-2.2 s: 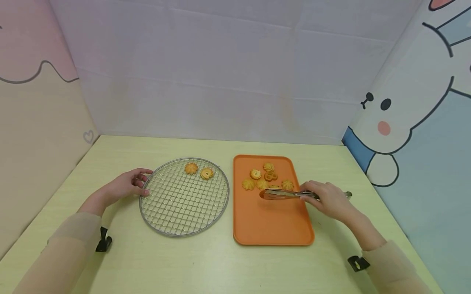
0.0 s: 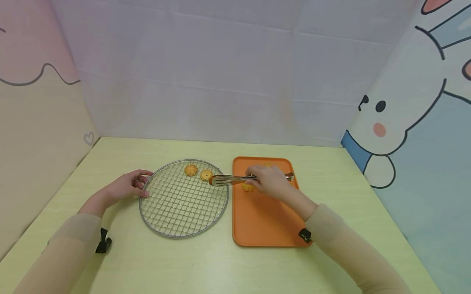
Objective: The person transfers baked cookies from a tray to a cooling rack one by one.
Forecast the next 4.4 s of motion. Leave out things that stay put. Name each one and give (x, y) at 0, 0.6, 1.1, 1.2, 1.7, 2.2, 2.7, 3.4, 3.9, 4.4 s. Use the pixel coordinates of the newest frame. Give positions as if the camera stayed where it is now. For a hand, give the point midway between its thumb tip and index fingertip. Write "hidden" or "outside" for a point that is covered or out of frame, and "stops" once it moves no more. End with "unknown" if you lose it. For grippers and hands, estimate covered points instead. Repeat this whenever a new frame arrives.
metal tongs: (251, 178) (247, 182) (247, 181) (248, 181) (250, 180) (257, 174) (272, 171) (296, 171) (309, 176) (314, 185)
right hand: (245, 180) (242, 184) (242, 182) (242, 182) (243, 181) (251, 176) (265, 173) (290, 173) (303, 179) (307, 187)

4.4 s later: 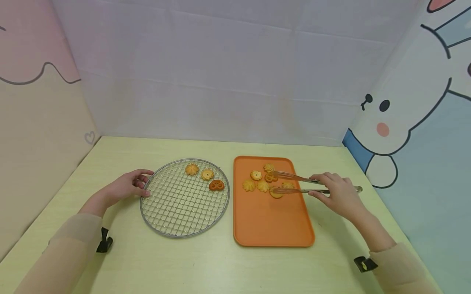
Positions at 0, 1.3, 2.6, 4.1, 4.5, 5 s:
metal tongs: (315, 185) (312, 191) (313, 191) (282, 178) (268, 180) (253, 185)
plain round cookie: (276, 192) (276, 192) (275, 192) (242, 180) (227, 183) (215, 190)
right hand: (309, 187) (305, 193) (305, 194) (277, 181) (263, 183) (248, 187)

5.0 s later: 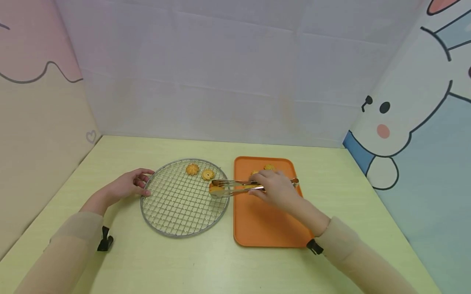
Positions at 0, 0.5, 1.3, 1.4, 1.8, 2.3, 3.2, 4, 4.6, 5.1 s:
metal tongs: (253, 185) (246, 191) (246, 191) (247, 191) (257, 186) (272, 180) (285, 181) stops
plain round cookie: (216, 190) (213, 200) (211, 202) stops
right hand: (248, 188) (241, 193) (239, 193) (241, 193) (251, 187) (265, 181) (276, 182) stops

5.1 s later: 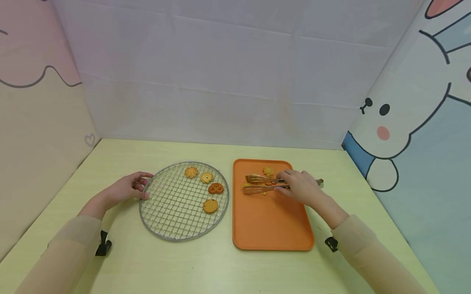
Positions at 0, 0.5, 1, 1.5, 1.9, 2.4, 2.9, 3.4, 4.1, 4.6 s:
metal tongs: (282, 184) (281, 184) (280, 185) (280, 184) (280, 184) (281, 180) (277, 177) (265, 180) (244, 196) (235, 207)
flower-shaped swirl cookie: (247, 189) (244, 190) (242, 191) (241, 190) (241, 187) (240, 182) (233, 177) (218, 181) (197, 204) (192, 220)
right hand: (275, 185) (274, 185) (274, 187) (273, 187) (273, 186) (275, 183) (271, 179) (260, 182) (239, 200) (229, 210)

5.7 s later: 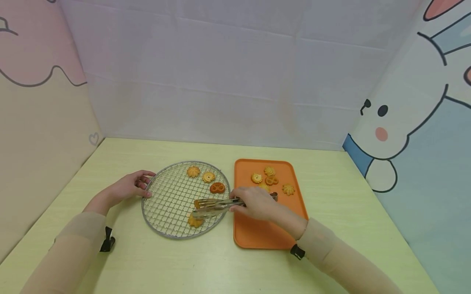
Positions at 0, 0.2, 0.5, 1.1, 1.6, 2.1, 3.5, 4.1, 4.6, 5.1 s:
metal tongs: (235, 203) (236, 203) (239, 201) (253, 192) (275, 181) (302, 179) (327, 183) stops
right hand: (228, 205) (228, 205) (232, 204) (247, 195) (268, 184) (294, 181) (318, 186) stops

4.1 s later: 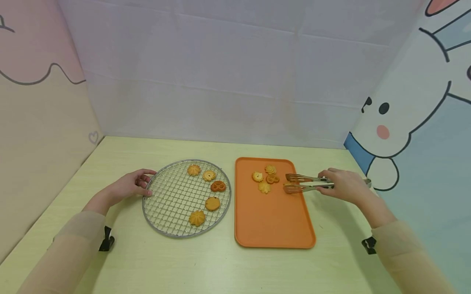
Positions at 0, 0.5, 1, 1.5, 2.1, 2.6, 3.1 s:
metal tongs: (326, 183) (326, 183) (326, 182) (323, 180) (313, 173) (298, 167) (277, 163)
scalloped golden cookie: (288, 188) (288, 187) (287, 187) (285, 186) (272, 178) (258, 172) (238, 171)
right hand: (318, 185) (318, 186) (317, 186) (315, 184) (305, 177) (290, 169) (271, 167)

